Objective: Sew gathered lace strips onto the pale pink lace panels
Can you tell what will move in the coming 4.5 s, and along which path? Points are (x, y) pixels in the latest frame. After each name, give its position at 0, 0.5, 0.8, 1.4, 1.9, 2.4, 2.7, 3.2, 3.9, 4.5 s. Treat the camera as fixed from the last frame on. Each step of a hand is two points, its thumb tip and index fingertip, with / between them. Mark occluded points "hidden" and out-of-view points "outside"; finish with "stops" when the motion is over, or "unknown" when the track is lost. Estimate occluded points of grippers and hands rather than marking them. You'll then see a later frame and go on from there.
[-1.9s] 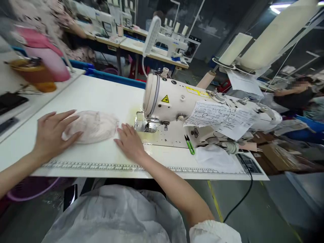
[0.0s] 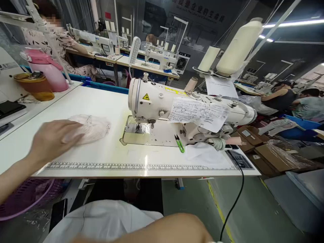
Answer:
left hand: (85, 132)/(85, 126) (136, 129)/(134, 131) (135, 128)/(134, 132) (136, 127)/(135, 128) (135, 126)/(134, 129) (137, 172)/(128, 179) (147, 148)/(147, 138) unknown

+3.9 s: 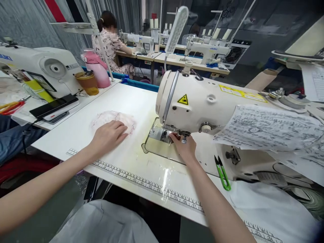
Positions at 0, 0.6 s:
right hand: (170, 133)/(177, 142) (179, 132)/(182, 139)

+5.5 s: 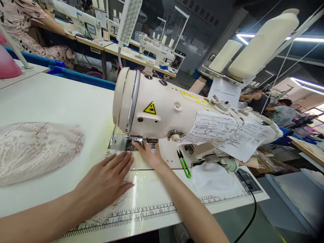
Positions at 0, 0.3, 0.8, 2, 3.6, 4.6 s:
pale pink lace panel: (109, 189) (113, 177) (112, 172) (113, 170) (116, 157) (115, 155)
left hand: (134, 182)/(135, 160) (133, 173)/(136, 153) (133, 169)/(135, 150) (133, 167)/(136, 150) unknown
right hand: (132, 143)/(132, 141) (137, 141)/(134, 142) (139, 145)/(134, 145) (137, 142)/(136, 139) (130, 163)/(129, 169) (129, 164)/(125, 168)

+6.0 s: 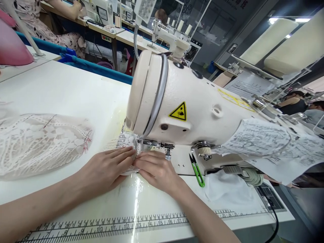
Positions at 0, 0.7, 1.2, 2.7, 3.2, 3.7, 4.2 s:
pale pink lace panel: (125, 151) (123, 147) (124, 147) (123, 141) stops
left hand: (128, 168)/(137, 159) (120, 159)/(132, 153) (124, 162)/(137, 148) (118, 158)/(136, 152) (124, 157)/(139, 153) (122, 158)/(139, 150) (116, 157)/(138, 150)
right hand: (138, 164)/(132, 166) (134, 160)/(129, 163) (139, 158)/(133, 159) (143, 153)/(137, 153) (135, 155)/(133, 160) (132, 158)/(129, 162) (131, 160)/(126, 165)

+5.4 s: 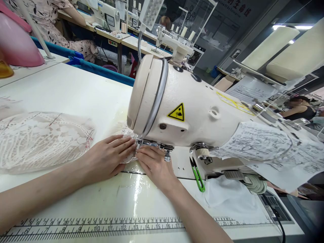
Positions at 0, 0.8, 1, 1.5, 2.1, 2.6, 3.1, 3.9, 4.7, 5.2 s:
pale pink lace panel: (123, 140) (123, 139) (123, 139) (122, 138) (122, 136) (122, 135) (122, 135) (119, 133) stops
left hand: (126, 159)/(137, 147) (129, 157)/(139, 148) (128, 159)/(140, 154) (124, 158)/(138, 152) (126, 156)/(138, 150) (126, 156)/(138, 148) (128, 156)/(138, 148) stops
right hand: (140, 154)/(134, 157) (145, 150)/(141, 151) (146, 150)/(142, 153) (144, 152)/(137, 153) (136, 153)/(131, 158) (136, 153)/(131, 157) (138, 152)/(134, 154) (142, 146)/(139, 148) (142, 146)/(139, 148) (144, 145)/(140, 145)

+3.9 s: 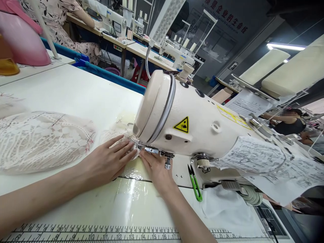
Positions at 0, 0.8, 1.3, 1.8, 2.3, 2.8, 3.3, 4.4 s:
pale pink lace panel: (120, 137) (120, 138) (120, 139) (119, 140) (121, 139) (121, 135) (122, 135) (129, 133)
left hand: (128, 161)/(137, 153) (131, 159)/(136, 152) (130, 160)/(138, 152) (130, 161)/(138, 153) (129, 163)/(137, 154) (129, 160)/(137, 152) (130, 159)/(137, 151) (123, 118)/(118, 117)
right hand: (142, 152)/(139, 153) (142, 151)/(139, 153) (144, 151)/(140, 150) (140, 158)/(140, 153) (135, 163)/(136, 155) (132, 163)/(135, 152) (131, 161)/(136, 151) unknown

